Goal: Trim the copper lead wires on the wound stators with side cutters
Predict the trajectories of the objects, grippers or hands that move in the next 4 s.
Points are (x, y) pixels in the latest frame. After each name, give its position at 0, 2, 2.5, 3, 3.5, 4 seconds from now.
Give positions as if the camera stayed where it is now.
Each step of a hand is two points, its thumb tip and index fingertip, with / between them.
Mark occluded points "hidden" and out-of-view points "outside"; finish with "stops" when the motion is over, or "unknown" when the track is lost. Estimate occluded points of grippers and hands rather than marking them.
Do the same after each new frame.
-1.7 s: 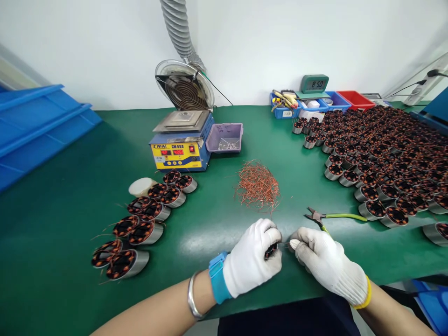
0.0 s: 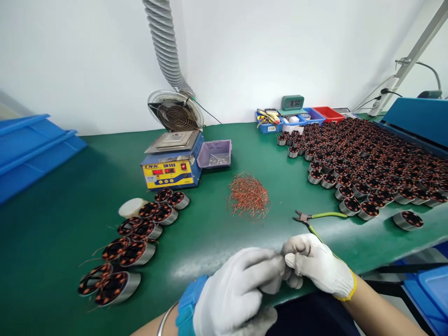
copper-wound stator: hidden hidden hidden (260, 253) (253, 244) (250, 249)
green-handled side cutters: (313, 221) (313, 221) (313, 221) (313, 221) (308, 233) (317, 234)

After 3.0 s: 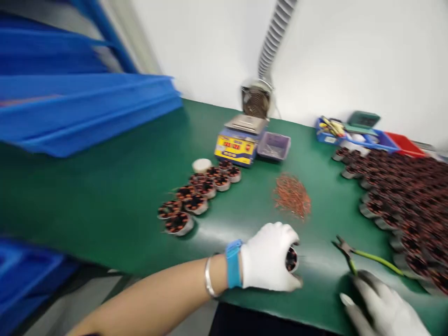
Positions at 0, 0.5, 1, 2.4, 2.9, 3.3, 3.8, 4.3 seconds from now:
copper-wound stator: (290, 259) (288, 246) (287, 249) (287, 245) (309, 281) (309, 273) (312, 272) (313, 267)
green-handled side cutters: (355, 258) (346, 268) (356, 275) (320, 275) (324, 264) (324, 266) (329, 267) (332, 267)
left hand: (301, 283)/(297, 248) (291, 252)/(294, 254) (295, 243)/(291, 255) (295, 246)/(295, 247) (303, 283)/(311, 277) (299, 286)/(284, 280) (302, 249)/(288, 263) (280, 217)/(275, 238)
right hand: (348, 295)/(351, 277) (364, 305)/(360, 260) (380, 320)/(373, 262) (320, 298)/(308, 279) (314, 290)/(308, 265) (314, 293)/(309, 249) (315, 288)/(316, 248) (313, 281)/(317, 248)

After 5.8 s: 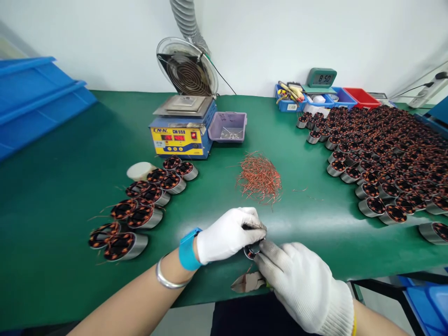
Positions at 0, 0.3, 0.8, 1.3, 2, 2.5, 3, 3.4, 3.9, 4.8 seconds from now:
copper-wound stator: (253, 247) (259, 248) (263, 240) (263, 240) (263, 240) (262, 240) (262, 240) (263, 240) (262, 240) (325, 207)
green-handled side cutters: (260, 281) (253, 284) (271, 280) (308, 233) (299, 224) (298, 223) (292, 222) (292, 212) (281, 215) (330, 220)
left hand: (264, 233)/(259, 245) (263, 219)/(260, 233) (266, 234)/(266, 215) (265, 228)/(269, 200) (264, 227)/(271, 202) (263, 226)/(272, 203) (263, 227)/(273, 203) (263, 227)/(274, 201) (262, 227)/(271, 197) (227, 180)/(217, 160)
right hand: (270, 271)/(258, 258) (266, 286)/(250, 261) (282, 286)/(263, 247) (312, 234)/(303, 220) (309, 224)/(308, 214) (310, 223)/(311, 216) (301, 223)/(306, 221) (298, 216)/(300, 202) (296, 209)/(294, 206) (329, 223)/(326, 209)

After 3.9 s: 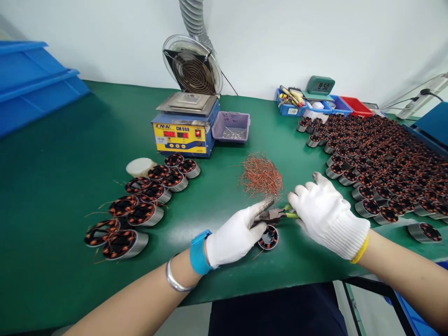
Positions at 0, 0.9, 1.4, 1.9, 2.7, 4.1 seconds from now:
copper-wound stator: (267, 237) (324, 208) (352, 202) stops
green-handled side cutters: (288, 213) (329, 219) (324, 225) (328, 205) (339, 215) (339, 215)
copper-wound stator: (175, 181) (175, 181) (181, 175) (180, 175) (272, 237) (273, 235)
left hand: (267, 225)/(274, 197) (234, 179)/(224, 159) (193, 176)/(184, 172) (196, 177)/(180, 181) (273, 248)/(272, 236) (278, 243)/(272, 230)
right hand: (299, 209)/(296, 206) (328, 223)/(325, 210) (326, 228)/(324, 213) (320, 207)/(319, 197) (309, 238)/(310, 219) (289, 232)/(294, 245)

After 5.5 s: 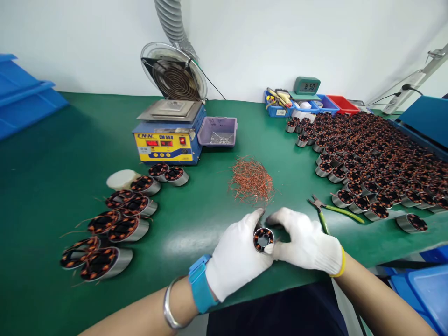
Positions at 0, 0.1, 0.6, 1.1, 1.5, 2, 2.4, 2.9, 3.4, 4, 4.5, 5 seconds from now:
copper-wound stator: (263, 241) (262, 242) (263, 241) (259, 243) (259, 243) (265, 250) (266, 252) (261, 252) (261, 256) (277, 254) (277, 259) (282, 281)
left hand: (267, 246)/(263, 212) (264, 245)/(264, 211) (262, 249)/(267, 216) (258, 250)/(268, 233) (256, 248)/(267, 234) (264, 250)/(274, 248) (266, 248)/(274, 251) (268, 256)/(273, 224) (259, 241)/(277, 227) (258, 295)/(280, 273) (272, 268)/(275, 256) (273, 301)/(270, 277)
right hand: (273, 241)/(270, 226) (269, 235)/(266, 231) (288, 235)/(288, 239) (299, 251)/(293, 250) (274, 250)/(277, 246) (283, 254)/(287, 260) (292, 266)/(281, 246) (274, 260)/(275, 271) (274, 261)/(276, 272) (294, 259)/(290, 271) (295, 271)/(301, 286) (298, 285)/(307, 302)

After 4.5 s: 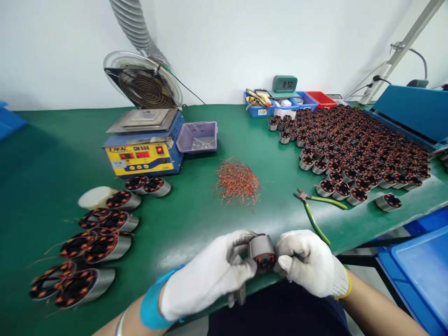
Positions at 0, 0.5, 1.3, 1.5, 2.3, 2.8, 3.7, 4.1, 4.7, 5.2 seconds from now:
green-handled side cutters: (314, 205) (314, 205) (314, 205) (314, 205) (314, 205) (305, 211) (298, 208) (277, 232) stops
copper-wound stator: (262, 253) (266, 272) (261, 246) (260, 267) (252, 244) (240, 240) stops
left hand: (257, 262)/(261, 250) (258, 292)/(255, 271) (262, 267)/(268, 239) (253, 274)/(245, 276) (255, 250)/(253, 239) (248, 244)/(249, 230) (249, 231)/(250, 212) (248, 228)/(250, 208) stops
right hand: (276, 261)/(285, 274) (280, 273)/(291, 287) (275, 252)/(281, 266) (273, 254)/(278, 268) (283, 233)/(277, 233) (305, 244)/(308, 214) (306, 219)/(302, 197) (293, 254)/(273, 232) (293, 258)/(276, 234) (288, 256)/(273, 229)

